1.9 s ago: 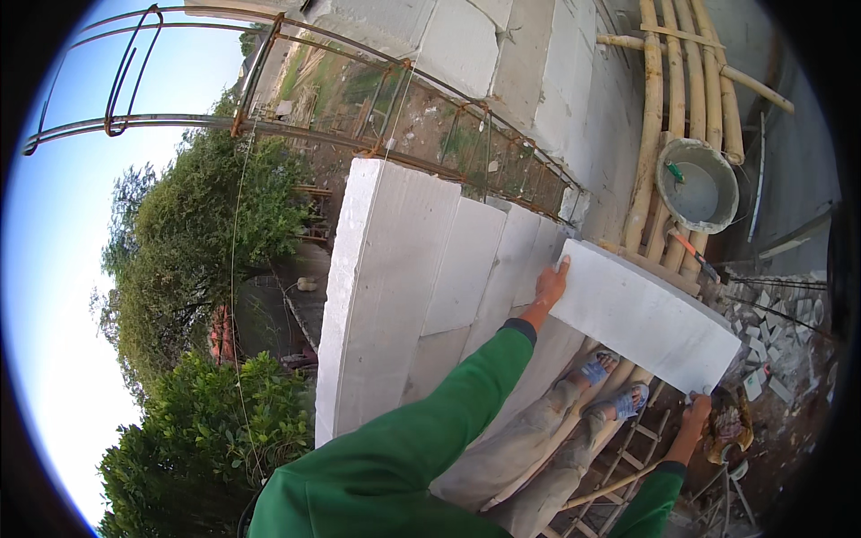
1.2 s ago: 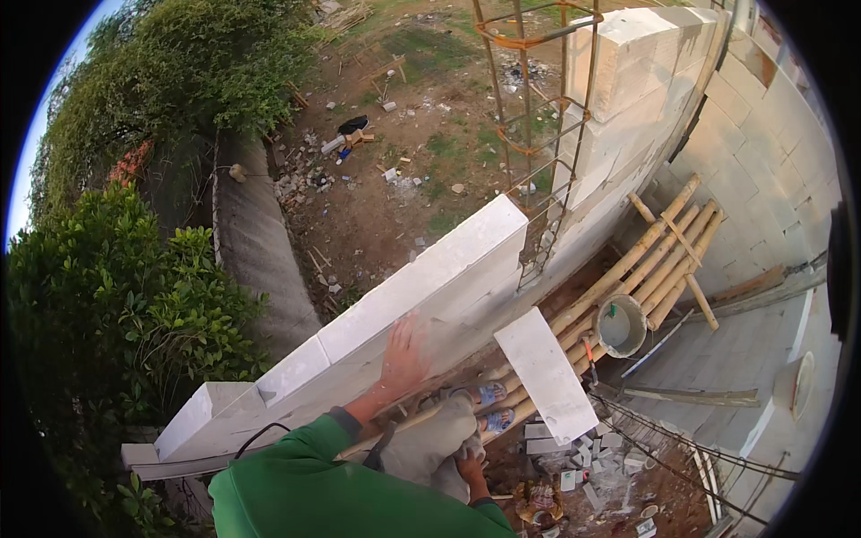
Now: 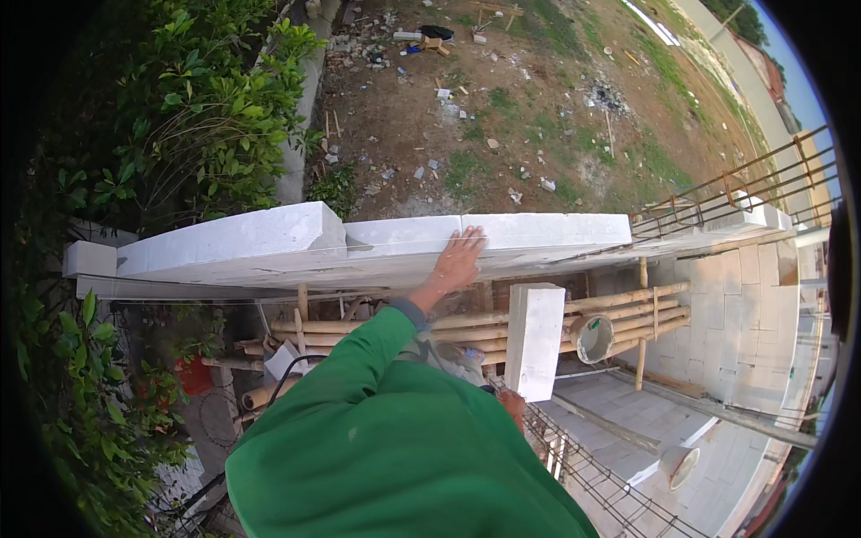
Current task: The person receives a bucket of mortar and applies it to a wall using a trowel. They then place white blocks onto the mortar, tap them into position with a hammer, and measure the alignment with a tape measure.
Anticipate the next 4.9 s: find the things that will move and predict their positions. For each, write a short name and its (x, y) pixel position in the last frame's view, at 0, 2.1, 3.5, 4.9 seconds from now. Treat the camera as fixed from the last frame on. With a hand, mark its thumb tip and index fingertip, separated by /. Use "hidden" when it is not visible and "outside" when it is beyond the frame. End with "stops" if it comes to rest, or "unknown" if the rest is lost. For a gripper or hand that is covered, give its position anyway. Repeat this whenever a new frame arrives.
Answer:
left hand: (477, 270)/(485, 238) (241, 308)/(243, 294) (419, 291)/(414, 289) (490, 309)/(483, 307)
right hand: (498, 396)/(497, 395) (546, 261)/(561, 232) (436, 438)/(440, 442) (471, 427)/(468, 424)

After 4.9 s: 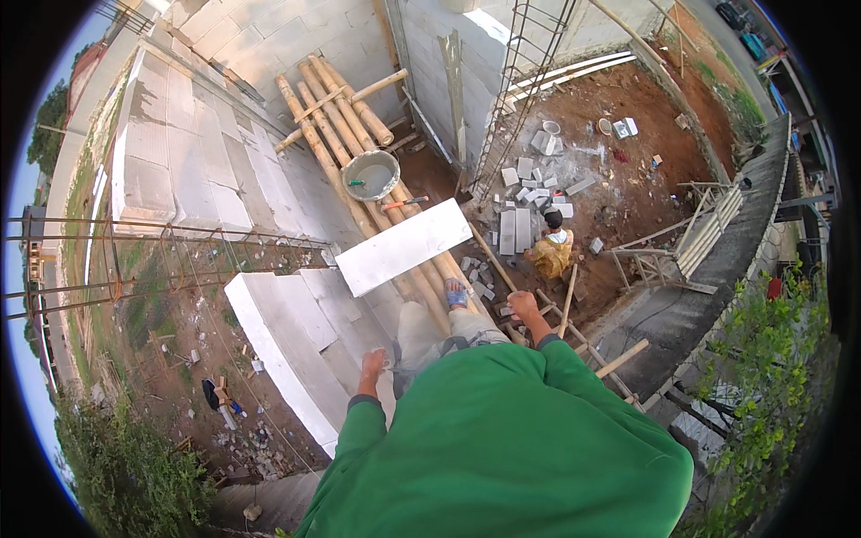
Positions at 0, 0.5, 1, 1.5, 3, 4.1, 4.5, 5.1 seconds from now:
white concrete block: hidden hidden hidden hidden (523, 237) (533, 272) (519, 291) (460, 287)
left hand: (384, 347)/(386, 348) (383, 306)/(386, 306) (383, 338)/(385, 340) (383, 338)/(387, 341) (411, 345)/(394, 342) (407, 341)/(388, 337) (424, 326)/(412, 312) (369, 299)/(383, 299)
right hand: (509, 297)/(508, 298) (512, 321)/(514, 323) (506, 311)/(506, 318) (499, 326)/(504, 328) (499, 285)/(514, 291) (537, 280)/(558, 297) (542, 303)/(569, 297) (526, 295)/(550, 267)

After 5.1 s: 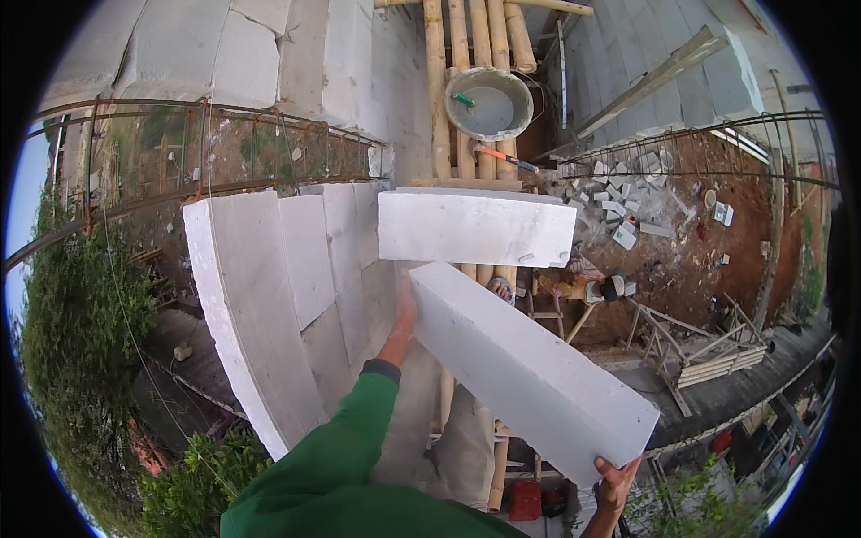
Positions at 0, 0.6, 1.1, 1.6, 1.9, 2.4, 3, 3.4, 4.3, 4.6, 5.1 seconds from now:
white concrete block: (533, 370) (489, 232) (472, 236) stops
gray mortar bucket: (488, 104) (488, 104) (488, 104) (488, 104) (488, 104) (488, 104) (488, 104) (488, 104) (338, 132) (361, 251) (382, 247)
left hand: (401, 272)/(418, 273) (384, 210)/(371, 226) (437, 345)/(416, 330) (433, 374)/(437, 375) (386, 372)/(387, 365) (381, 384)/(386, 384) (414, 358)/(416, 356) (483, 342)/(444, 334) (452, 354)/(449, 343) (393, 384)/(395, 379) (398, 403)/(401, 400)
right hand: (598, 464)/(634, 426) (578, 232)/(581, 223) (491, 355)/(509, 332) (519, 359)/(531, 340) (562, 354)/(569, 347) (536, 375)/(546, 371) (523, 204)/(526, 214) (536, 116)/(558, 134) (405, 78)/(428, 127) (432, 249)/(443, 292) (448, 233)/(459, 219)

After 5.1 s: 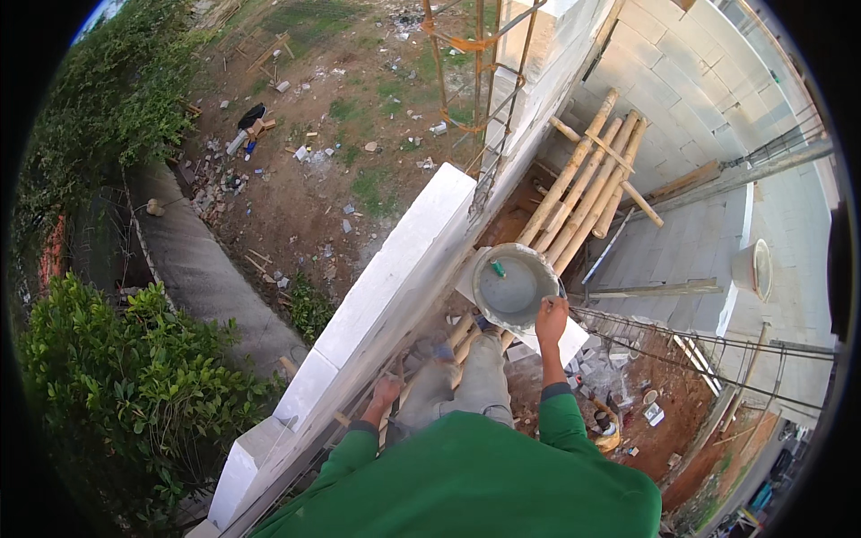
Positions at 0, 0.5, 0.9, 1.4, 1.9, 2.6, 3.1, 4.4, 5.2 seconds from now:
green-handled trowel: (500, 272) (508, 272) (527, 298) (523, 292) (514, 297) (517, 300) (443, 321) (307, 364) (334, 333)
left hand: (400, 384)/(399, 385) (421, 389)/(417, 388) (408, 398)/(409, 401) (408, 418)/(411, 420) (397, 443)/(399, 440) (333, 466)/(329, 468) (214, 493)/(209, 487) (219, 422)/(223, 420) (219, 423)/(225, 422)
right hand: (543, 303)/(551, 301) (502, 272)/(515, 263) (538, 290)/(546, 286) (527, 308)/(535, 309) (515, 306)/(523, 311) (525, 321)/(537, 323) (480, 335)/(493, 333) (341, 366)/(340, 356) (373, 334)/(363, 324)

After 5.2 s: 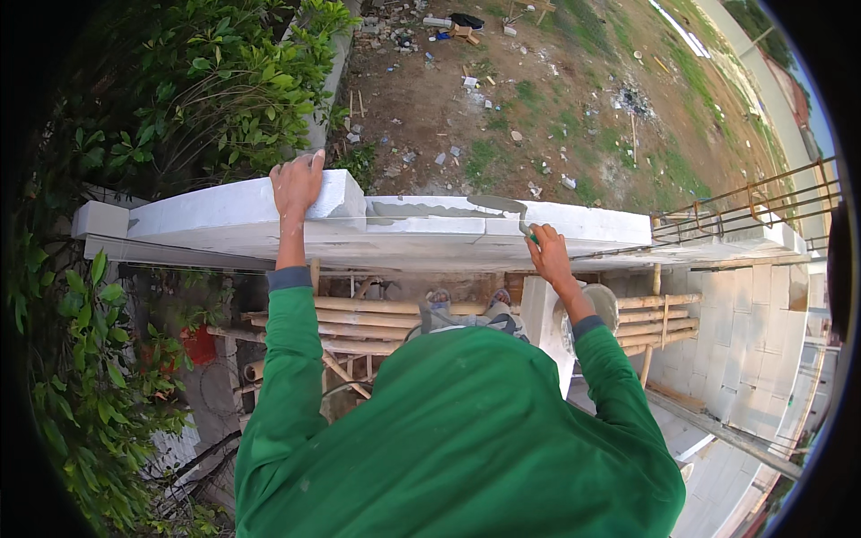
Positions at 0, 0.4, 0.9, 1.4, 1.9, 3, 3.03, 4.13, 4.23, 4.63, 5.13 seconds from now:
green-handled trowel: (507, 211) (477, 210) (446, 211) (482, 207) (578, 331) (599, 319) (600, 308) (505, 204) (494, 206) (440, 201) (461, 204)
left hand: (320, 153)/(312, 161) (321, 153)/(315, 162) (323, 153)/(313, 159) (317, 152)/(307, 156) (295, 152)/(285, 153) (273, 169)/(256, 177) (276, 166)/(258, 174) (291, 165)/(272, 170) (292, 164)/(273, 169) (300, 163)/(280, 167) (301, 164)/(279, 168)
right hand: (529, 243)/(531, 230) (504, 243)/(503, 227) (475, 240)/(474, 226) (497, 249)/(501, 242) (567, 341)/(567, 347) (596, 343)/(597, 348) (599, 335)/(600, 341) (531, 227)/(542, 227) (520, 227)/(530, 226) (467, 221)/(479, 218) (490, 233)/(496, 227)

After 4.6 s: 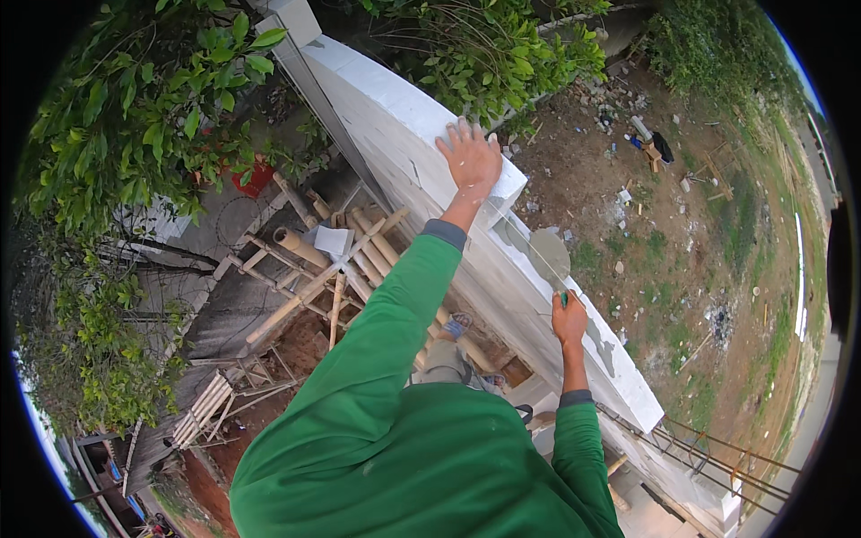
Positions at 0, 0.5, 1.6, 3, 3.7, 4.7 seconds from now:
green-handled trowel: (552, 262) (562, 279) (624, 376) (554, 445) (538, 452) (549, 446)
left hand: (492, 138)/(474, 126) (492, 140)/(472, 125) (486, 136)/(464, 120) (485, 125)/(476, 107) (469, 116)/(463, 106) (468, 119)/(465, 108)
right hand: (555, 295)/(564, 301) (562, 318)/(569, 318) (606, 404)/(614, 401) (543, 434)/(535, 433) (523, 452)/(518, 454) (530, 448)/(523, 450)

